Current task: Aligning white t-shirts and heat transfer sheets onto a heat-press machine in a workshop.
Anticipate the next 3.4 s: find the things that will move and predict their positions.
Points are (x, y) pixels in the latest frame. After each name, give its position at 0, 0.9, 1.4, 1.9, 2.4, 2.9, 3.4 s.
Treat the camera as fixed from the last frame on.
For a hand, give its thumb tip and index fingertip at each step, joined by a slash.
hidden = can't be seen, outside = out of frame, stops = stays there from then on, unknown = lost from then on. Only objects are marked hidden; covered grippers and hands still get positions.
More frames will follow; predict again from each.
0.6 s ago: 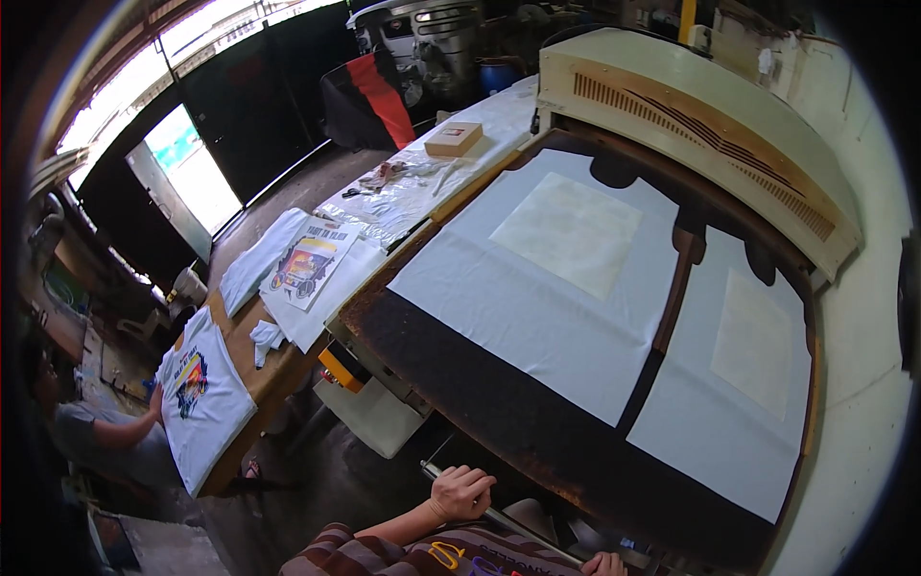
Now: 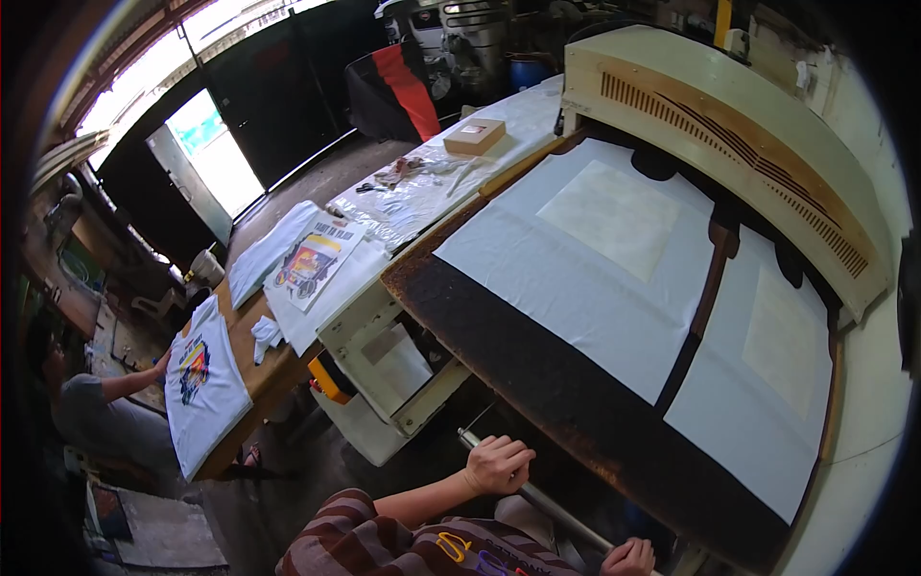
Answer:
sliding heat-press tray with metal handle: (633, 328) (694, 247) (693, 220) (698, 197) (682, 190) stops
left hand: (522, 460)/(530, 457) (478, 329)/(472, 314) (484, 341)/(472, 351) stops
right hand: (637, 538)/(631, 548) (665, 327)/(675, 320) (686, 283)/(695, 280) (693, 231)/(708, 237) (703, 213)/(714, 221) (703, 209)/(714, 211) (703, 207)/(715, 208)

